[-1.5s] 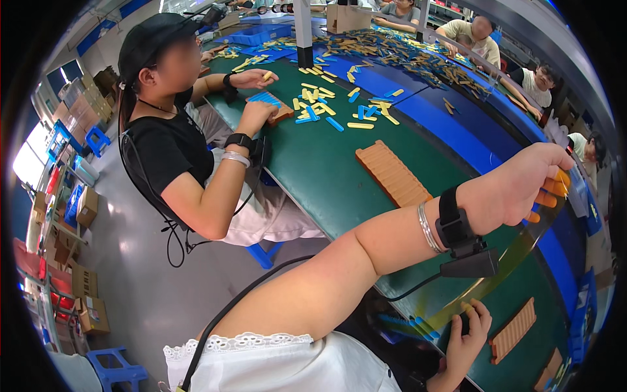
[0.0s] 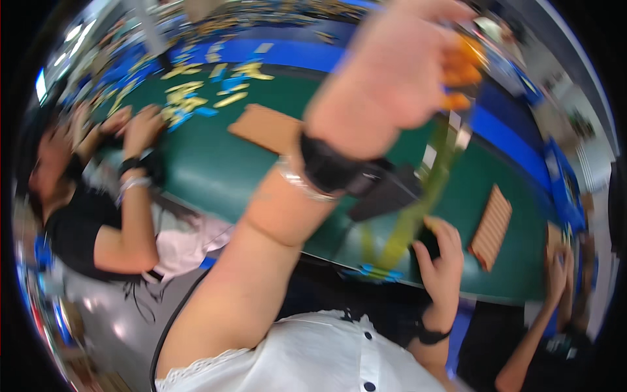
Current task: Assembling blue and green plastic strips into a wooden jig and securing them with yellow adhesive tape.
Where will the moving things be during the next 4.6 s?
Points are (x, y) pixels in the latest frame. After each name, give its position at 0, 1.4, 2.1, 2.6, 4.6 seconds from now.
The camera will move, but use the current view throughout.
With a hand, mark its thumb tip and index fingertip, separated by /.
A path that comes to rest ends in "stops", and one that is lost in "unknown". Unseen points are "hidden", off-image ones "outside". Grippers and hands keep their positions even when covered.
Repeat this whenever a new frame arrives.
yellow adhesive tape: (436, 171) (430, 174) (442, 160) (440, 160) (437, 164)
left hand: (447, 13)/(475, 38) outside/(486, 49) (472, 32)/(491, 42) (482, 26)/(488, 45) (482, 24)/(479, 46)
right hand: (421, 245)/(432, 221) (465, 261)/(481, 221) (498, 257)/(491, 230) (478, 256)/(490, 232) (464, 258)/(480, 231)

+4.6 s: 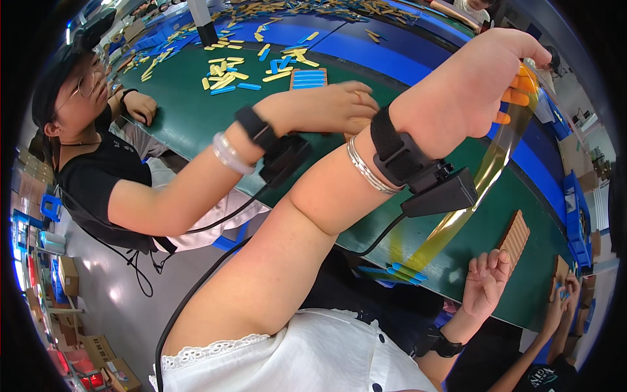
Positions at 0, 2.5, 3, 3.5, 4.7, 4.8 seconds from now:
yellow adhesive tape: (485, 176) (433, 191) (432, 194) (419, 200) (467, 118) (470, 120)
grooved wooden jig: (309, 82) (309, 82) (309, 82) (309, 82) (363, 150) (368, 148)
row of blue plastic strips: (309, 79) (410, 201) (410, 203) (409, 199) (447, 176) (454, 177)
right hand: (483, 274)/(501, 250) (388, 263)/(400, 246) (390, 263)/(398, 245) (420, 209)/(410, 225) (416, 139)/(401, 135) (421, 132)/(403, 128)

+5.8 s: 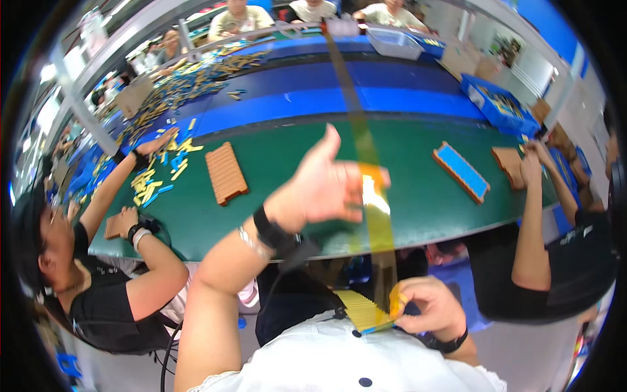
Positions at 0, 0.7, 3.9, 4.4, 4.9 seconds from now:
yellow adhesive tape: (378, 225) (353, 172) (353, 184) (339, 190) (340, 178)
grooved wooden jig: (461, 171) (463, 173) (330, 210) stops
row of blue plastic strips: (462, 170) (464, 171) (335, 211) stops
left hand: (326, 127)/(383, 174) (289, 31)/(361, 51) unknown
right hand: (397, 321)/(395, 311) (473, 202)/(492, 163) (358, 253)/(341, 241) (344, 223)/(343, 228) (339, 208)/(340, 218)

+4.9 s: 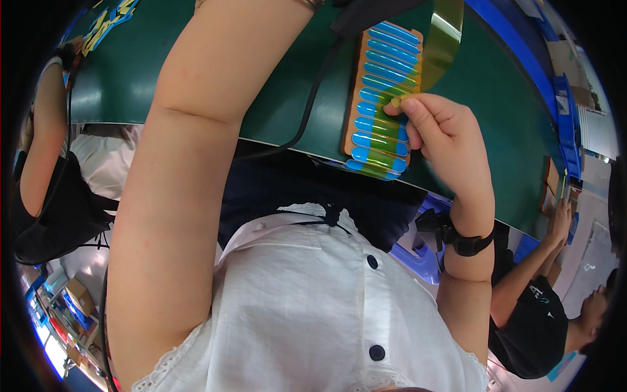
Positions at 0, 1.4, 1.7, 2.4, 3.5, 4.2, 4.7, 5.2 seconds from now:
yellow adhesive tape: (431, 64) hidden hidden (456, 144) (460, 16) (457, 32) (448, 40) (464, 20)
grooved wooden jig: (383, 93) (401, 140) (442, 112) (504, 136) stops
row of blue plastic strips: (386, 95) hidden hidden (348, 174) (343, 157) stops
right hand: (403, 102)/(391, 113) (414, 30)/(410, 12) (425, 108)/(433, 59) (380, 215)/(387, 208) (422, 132)/(434, 114) (424, 138)/(428, 127) (428, 135)/(433, 125) (428, 137)/(434, 129)

